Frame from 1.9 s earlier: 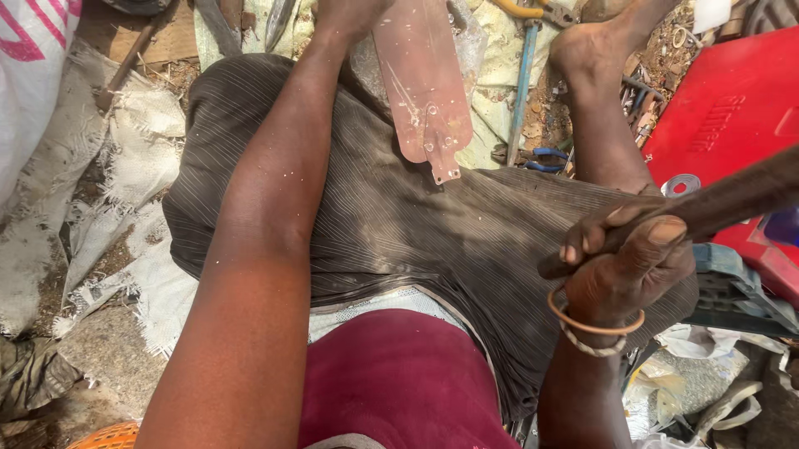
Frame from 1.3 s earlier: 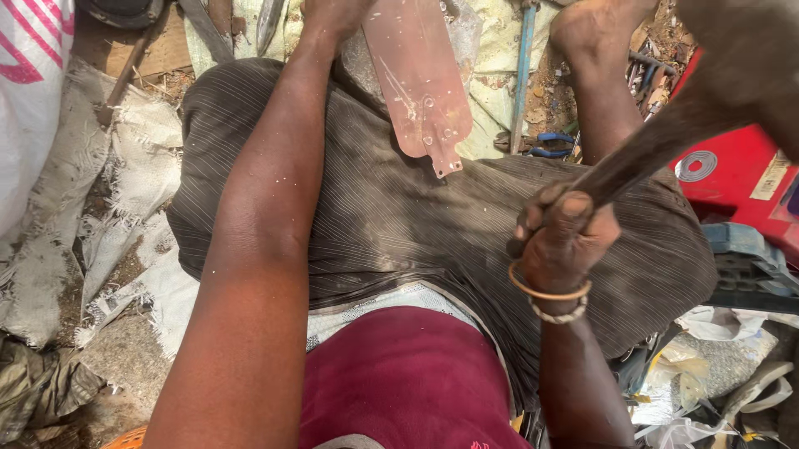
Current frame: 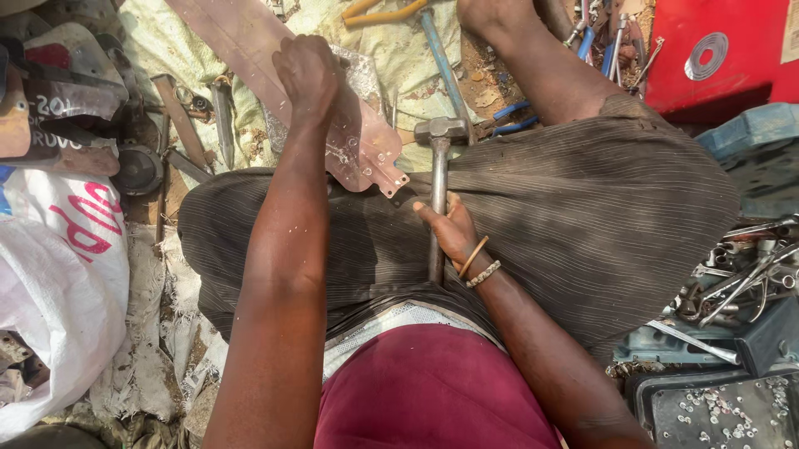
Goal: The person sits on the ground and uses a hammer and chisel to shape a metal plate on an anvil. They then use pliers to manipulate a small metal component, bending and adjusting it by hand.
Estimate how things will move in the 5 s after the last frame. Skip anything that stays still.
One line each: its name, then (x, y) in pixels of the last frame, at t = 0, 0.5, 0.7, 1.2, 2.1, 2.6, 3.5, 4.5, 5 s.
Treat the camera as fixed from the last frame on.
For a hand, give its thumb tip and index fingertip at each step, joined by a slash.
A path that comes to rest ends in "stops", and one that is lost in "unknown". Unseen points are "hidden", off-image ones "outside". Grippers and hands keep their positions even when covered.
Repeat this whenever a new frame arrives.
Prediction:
steel hammer: (439, 185) (447, 175) (440, 164) (457, 194) stops
long pinkish metal plate: (281, 69) (313, 88) stops
left hand: (330, 49)/(323, 55) (445, 89)/(437, 85) (730, 245)/(731, 187) (376, 65)/(381, 57) (341, 43)/(336, 42) (343, 34)/(347, 48) (361, 52)/(340, 52) (563, 251)/(550, 226) (160, 157)/(159, 158)
right hand: (416, 205)/(434, 196) (414, 196)/(429, 199) (431, 206)/(444, 207) (442, 264)/(440, 227) (471, 236)/(466, 204) (471, 240)/(461, 205) (471, 238)/(459, 202) (634, 282)/(643, 317) unknown

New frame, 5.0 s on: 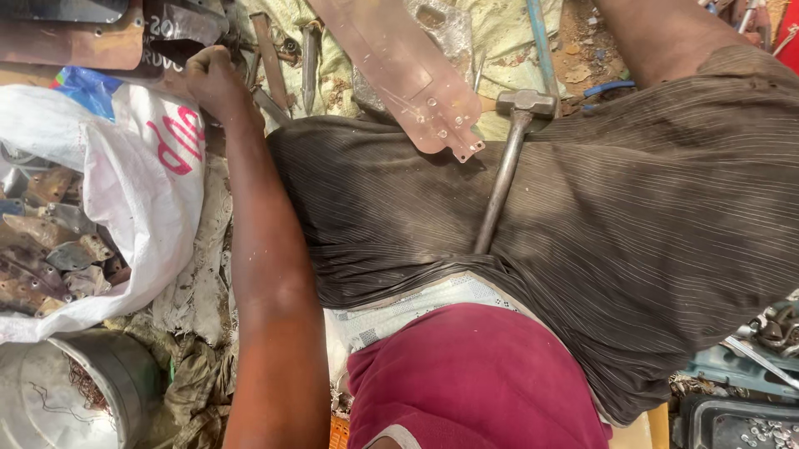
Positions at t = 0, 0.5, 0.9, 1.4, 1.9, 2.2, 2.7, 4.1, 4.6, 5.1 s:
steel hammer: (508, 162) (508, 162) (508, 162) (508, 162) (508, 162) (508, 162) (508, 162) outside outside outside
long pinkish metal plate: (378, 44) (378, 44) (382, 14) outside outside outside outside outside stops
steel chisel: (310, 67) (310, 67) (313, 48) (278, 29) outside outside outside outside outside outside
left hand: (227, 50)/(227, 52) (326, 50)/(291, 28) (309, 37)/(292, 39) outside/(268, 3) unknown

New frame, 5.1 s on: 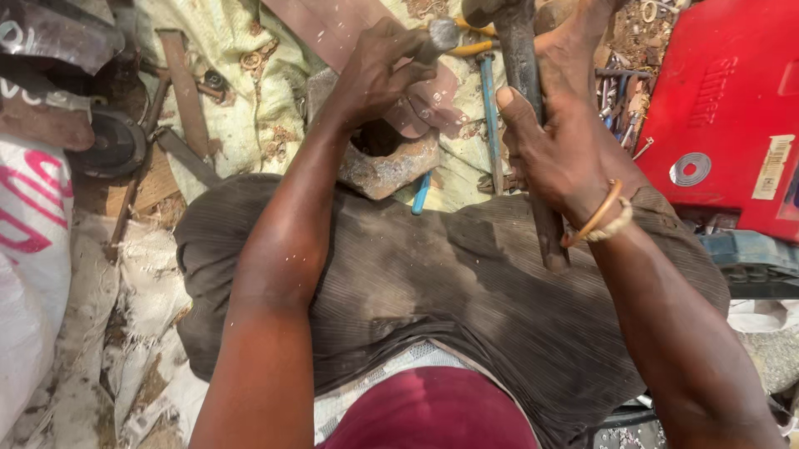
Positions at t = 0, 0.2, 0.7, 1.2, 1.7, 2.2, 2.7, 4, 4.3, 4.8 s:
steel hammer: (527, 100) (751, 146) (772, 127) (731, 89) (523, 204) (459, 254) stops
steel chisel: (426, 54) (425, 49) (426, 57) (425, 64) (395, 51) (366, 49) (405, 65) (389, 63) stops
small blue-handled screwdriver: (422, 190) (422, 190) (422, 190) (422, 190) (422, 190) (422, 190) (434, 193) (449, 128) (445, 120) (426, 54)
left hand: (440, 81)/(436, 74) (430, 69)/(431, 61) (434, 72)/(430, 66) (433, 78)/(424, 63) (395, 43)/(398, 40) (391, 42)/(380, 42) (412, 95)/(395, 67) (392, 83)/(390, 69) (412, 93)/(391, 60) (406, 91)/(394, 64)
right hand: (510, 113)/(520, 68) (620, 108)/(624, 64) (724, 63)/(694, 42) (677, 82)/(654, 76) (514, 202)/(505, 206) (431, 220)/(443, 204) (422, 220)/(425, 209) (446, 136)/(453, 122) (445, 127)/(448, 114) (444, 57)/(451, 51)

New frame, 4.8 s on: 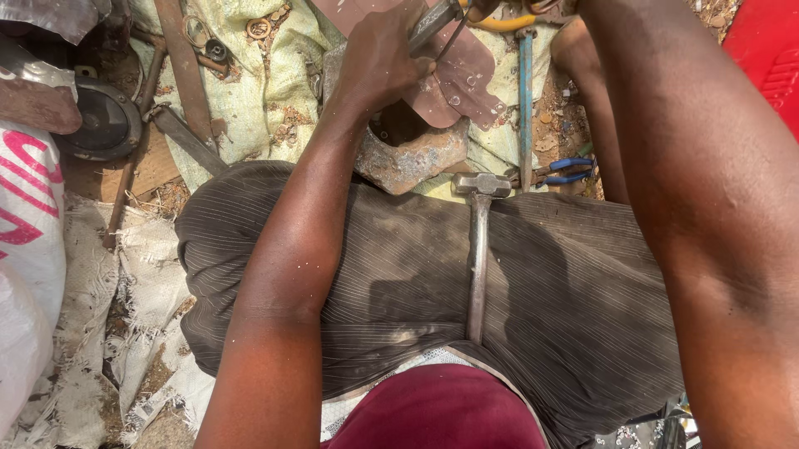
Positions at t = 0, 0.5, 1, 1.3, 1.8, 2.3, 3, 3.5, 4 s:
steel chisel: (422, 30) (427, 39) (418, 30) (427, 31) (424, 27) (425, 27) (421, 23) (421, 46) (427, 46)
small blue-handled screwdriver: (463, 22) (477, 119) (475, 120) (480, 110) (496, 44) (504, 61) (522, 178) (444, 230) (445, 225)
left hand: (434, 62)/(422, 29) (433, 59)/(420, 35) (423, 50)/(426, 20) (425, 52)/(420, 19) (422, 51)/(412, 17) (429, 57)/(417, 29) (419, 54)/(414, 36) (428, 71)/(414, 48) (432, 71)/(423, 51)
right hand: (484, 26)/(491, 18) (474, 125)/(491, 133) (468, 123)/(488, 154) (469, 107)/(505, 114) (487, 37)/(515, 33) (490, 58)/(520, 61) (506, 169)/(524, 188) (442, 236)/(457, 227) (441, 235)/(457, 225)

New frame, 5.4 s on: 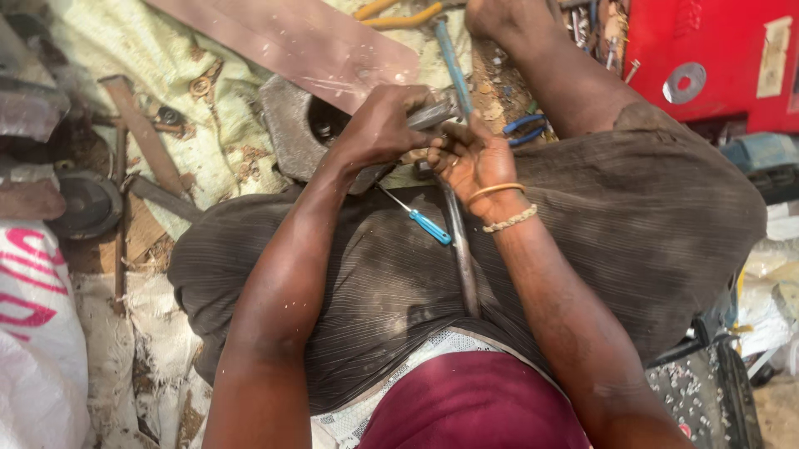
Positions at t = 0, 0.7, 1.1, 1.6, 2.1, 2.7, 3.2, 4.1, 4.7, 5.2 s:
long pinkish metal plate: (287, 35) (287, 35) (287, 35) (325, 9) (322, 8) (284, 12) (241, 23) (254, 15) (268, 12) (257, 26)
steel chisel: (422, 120) (392, 74) (290, 46) (282, 13) outside (313, 2) outside (326, 3) (340, 1) (334, 13)
left hand: (434, 141)/(431, 115) (412, 57)/(408, 62) (268, 11)/(274, 6) outside outside outside outside outside (366, 6)/outside (360, 4)/(362, 3)
right hand: (476, 118)/(446, 127) (709, 234)/(719, 231) (687, 251)/(709, 242) (435, 112)/(438, 52) (387, 61)/(390, 34) (372, 101)/(371, 62) (403, 115)/(395, 86) (387, 102)/(379, 69) (372, 99)/(364, 66) (376, 99)/(368, 61)

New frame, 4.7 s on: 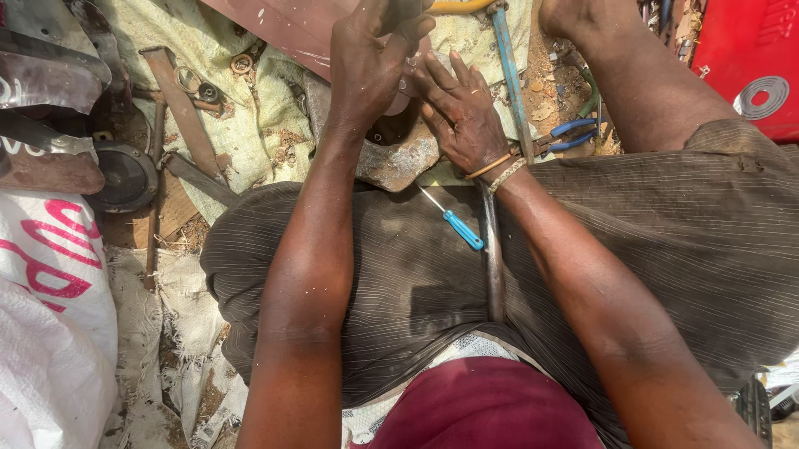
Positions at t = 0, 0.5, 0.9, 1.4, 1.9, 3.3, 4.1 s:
steel hammer: (492, 233) (492, 233) (492, 233) (492, 233) (495, 227) (533, 70) outside
long pinkish metal plate: (325, 27) (313, 55) stops
steel chisel: (399, 15) (391, 25) (391, 32) hidden hidden (429, 12) (405, 42)
left hand: (428, 22)/(422, 3) (420, 17)/(421, 15) (426, 23)/(425, 17) (426, 32)/(423, 21) (430, 38)/(431, 20) (435, 29)/outside (423, 75)/(419, 40)
right hand: (420, 111)/(414, 76) (424, 111)/(420, 72) (421, 112)/(417, 79) (420, 113)/(421, 73) (483, 232)/(492, 213) (539, 120)/(548, 85) (545, 25)/outside

